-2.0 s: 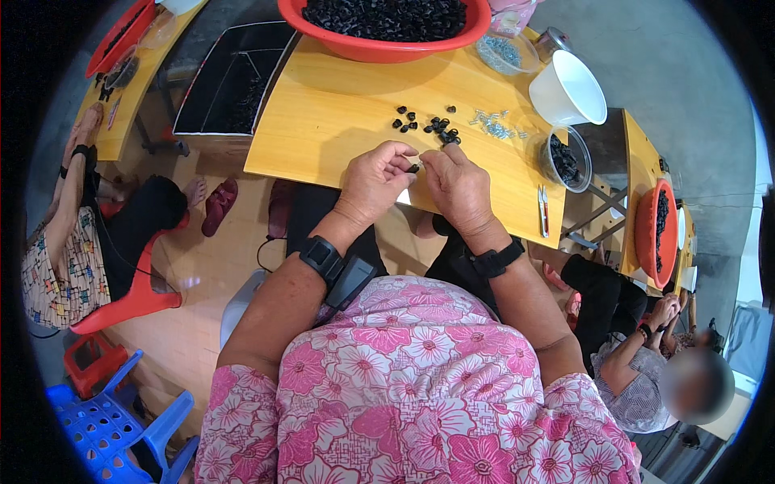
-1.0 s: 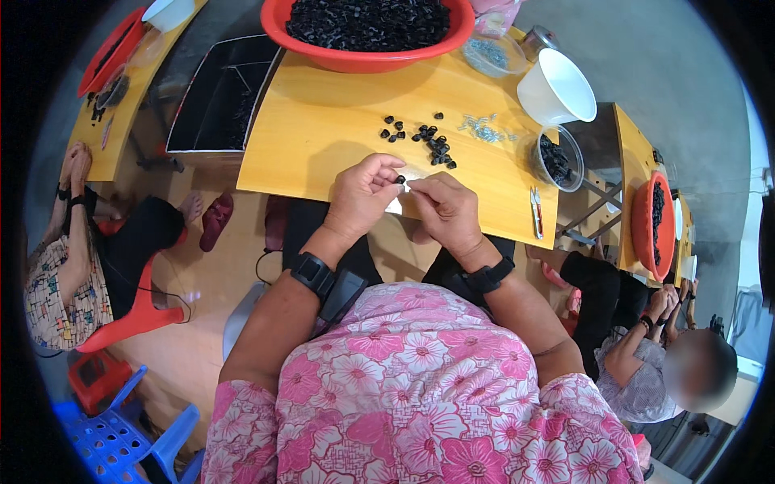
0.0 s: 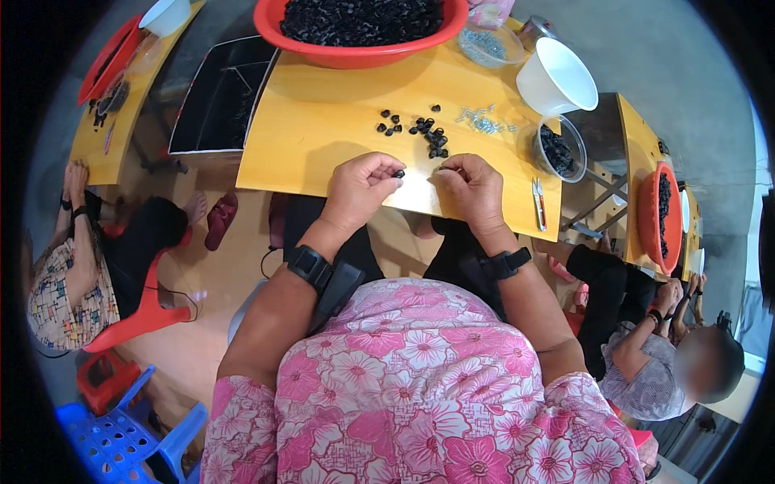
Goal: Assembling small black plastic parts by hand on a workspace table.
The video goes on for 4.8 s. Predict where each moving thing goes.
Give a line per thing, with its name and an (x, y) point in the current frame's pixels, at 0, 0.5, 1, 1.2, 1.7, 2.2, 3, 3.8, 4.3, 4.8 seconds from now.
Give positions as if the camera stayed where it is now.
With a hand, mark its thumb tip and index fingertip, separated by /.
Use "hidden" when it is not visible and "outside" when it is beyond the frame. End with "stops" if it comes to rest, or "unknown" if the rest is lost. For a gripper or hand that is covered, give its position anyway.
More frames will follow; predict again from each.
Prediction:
small black plastic cap: (432, 164) (414, 174) (408, 174) (407, 174) (405, 175) (401, 172) (401, 165) stops
left hand: (396, 182)/(397, 170) (396, 182)/(401, 167) (397, 184)/(400, 164) (397, 184)/(400, 164) (396, 182)/(398, 163) (396, 179)/(399, 158) (394, 168)/(397, 151) (398, 166)/(400, 168) (396, 163)/(398, 165) (407, 188)/(406, 153)
right hand: (442, 175)/(447, 169) (421, 174)/(415, 168) (415, 174)/(410, 169) (413, 175)/(409, 169) (413, 181)/(409, 170) (412, 174)/(404, 165) (399, 180)/(400, 153) (400, 182)/(398, 155) (398, 178)/(402, 154) (403, 180)/(405, 156)

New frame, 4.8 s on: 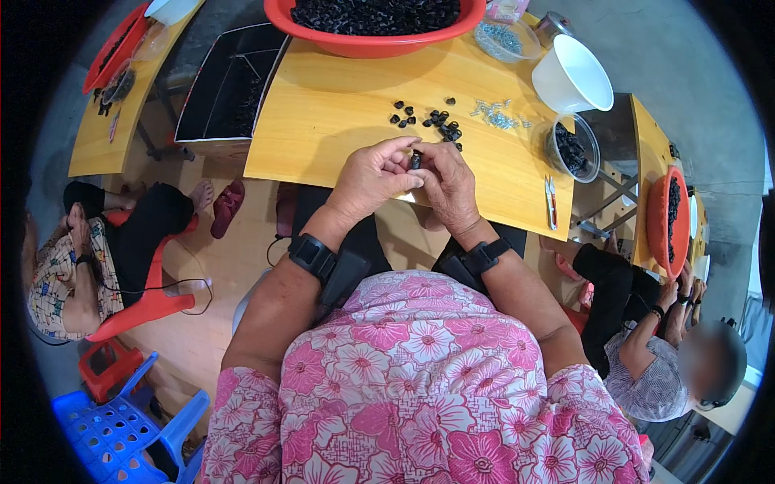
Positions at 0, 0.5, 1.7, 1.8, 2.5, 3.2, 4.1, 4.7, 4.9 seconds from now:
small black plastic part: (415, 163) (414, 166) (415, 166) (414, 166) (527, 150) hidden hidden hidden hidden
small black plastic cap: (417, 156) (416, 159) (416, 160) (415, 160) (532, 148) hidden hidden hidden hidden
small black plastic part: (459, 146) (459, 146) (459, 146) (459, 146) (459, 146) (459, 146) (431, 153) (407, 168) (412, 168)
left hand: (418, 180)/(418, 145) (417, 185)/(417, 148) (416, 182)/(416, 151) (414, 181)/(415, 151) (397, 181)/(404, 148) (404, 181)/(412, 152) (410, 169)/(416, 152) (403, 177)/(407, 169) (408, 178)/(409, 170)
right hand: (415, 172)/(418, 147) (415, 177)/(414, 150) (417, 174)/(414, 153) (415, 174)/(413, 153) (519, 156)/(531, 142) (490, 139)/(490, 128) (437, 157)/(437, 148) (410, 173)/(412, 166) (446, 150)/(448, 143)

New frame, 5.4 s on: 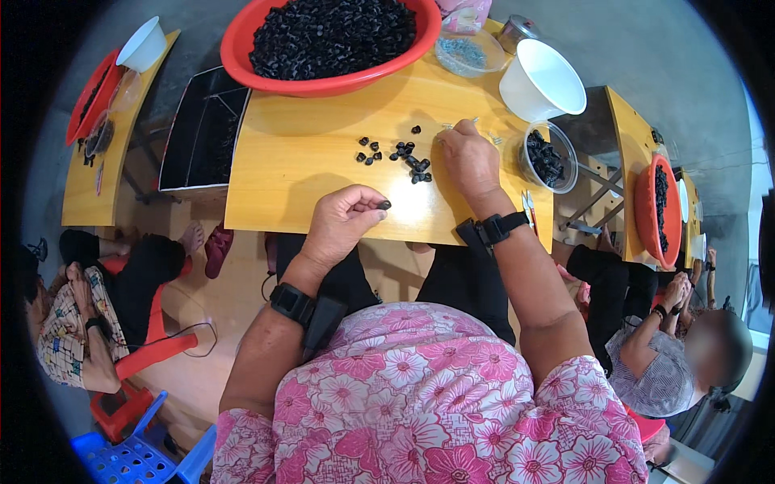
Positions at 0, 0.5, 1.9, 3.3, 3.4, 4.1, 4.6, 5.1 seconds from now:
small black plastic cap: (427, 178) (427, 178) hidden (430, 175) (432, 177) (419, 189) (394, 198) (394, 196)
right hand: (446, 143)/(444, 143) (448, 177)/(443, 175) (397, 196)/(399, 192) (433, 182)/(434, 173) (434, 183)/(435, 174) (427, 192)/(424, 186) (401, 199)/(396, 197) (401, 196)/(395, 195)

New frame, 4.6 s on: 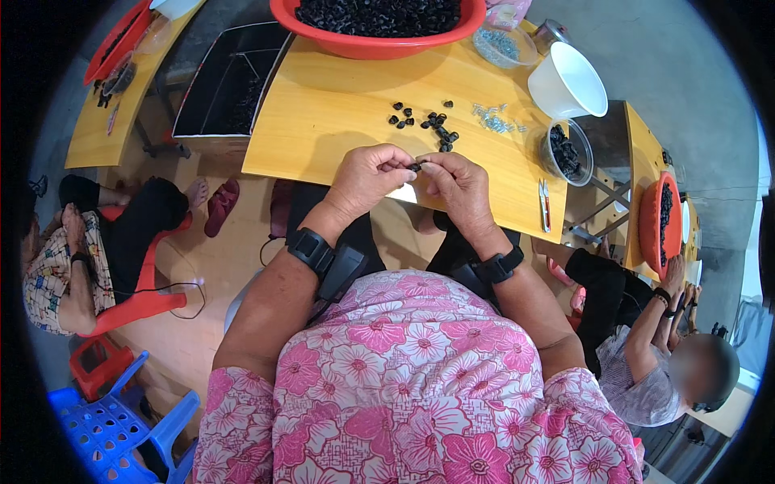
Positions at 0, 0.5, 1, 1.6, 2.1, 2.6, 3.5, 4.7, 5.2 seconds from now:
left hand: (410, 174)/(410, 167) (411, 175)/(410, 166) (411, 173)/(410, 165) (408, 169)/(408, 164) (409, 171)/(410, 165) (411, 167)/(410, 163) (411, 162)/(412, 164) (413, 167)/(413, 163) (418, 177)/(415, 151)
right hand: (427, 166)/(422, 165) (427, 164)/(420, 163) (428, 168)/(424, 156) (425, 178)/(421, 151) (426, 180)/(419, 152) (417, 178)/(422, 149) stops

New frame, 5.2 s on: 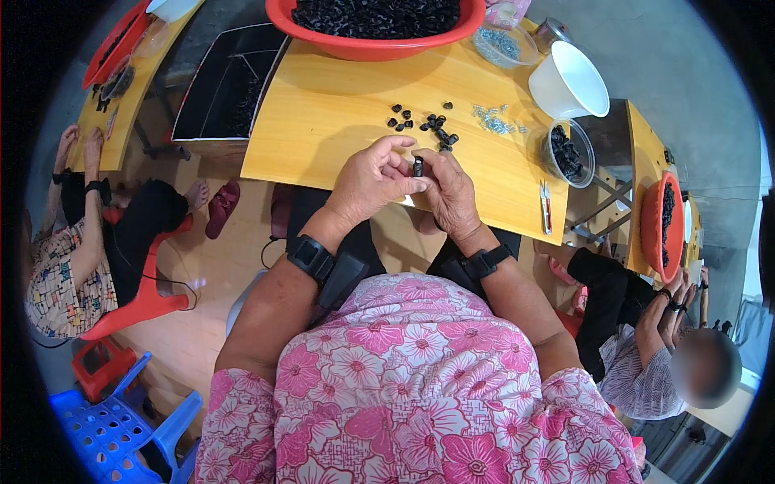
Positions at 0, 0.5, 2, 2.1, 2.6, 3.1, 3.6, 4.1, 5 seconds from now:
left hand: (418, 180)/(415, 154) (418, 189)/(419, 155) (419, 192)/(421, 154) (419, 191)/(420, 155) (419, 191)/(421, 156) (411, 176)/(409, 176) (421, 185)/(418, 157) (424, 190)/(424, 159) (409, 187)/(413, 159)

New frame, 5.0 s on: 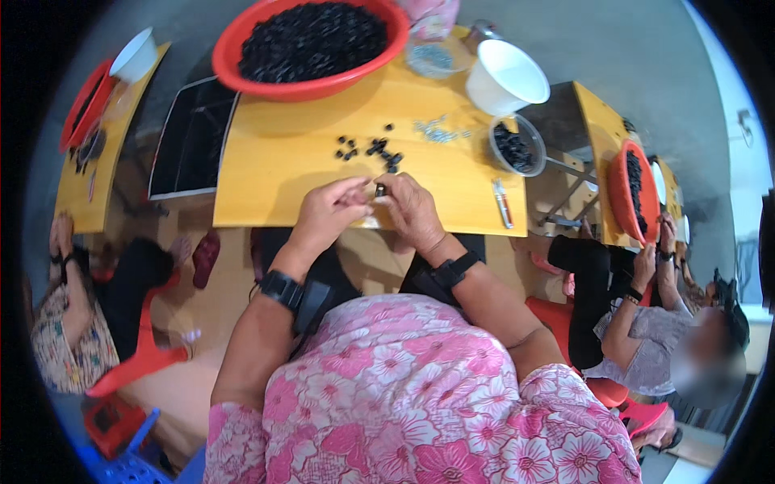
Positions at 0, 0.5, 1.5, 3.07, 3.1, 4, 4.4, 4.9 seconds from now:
small black plastic part: (398, 157) (398, 157) (401, 159) (368, 197) stops
left hand: (366, 210)/(365, 183) (362, 208)/(368, 182) (364, 211)/(371, 192) (366, 207)/(366, 202) (366, 207)/(366, 202) (365, 201)/(368, 195) stops
right hand: (381, 200)/(379, 180) (522, 146)/(530, 127) (410, 167)/(407, 155) (433, 145)/(431, 141) (432, 146)/(430, 143) (396, 189)/(393, 183) (382, 191)/(377, 190) (379, 191)/(377, 185)

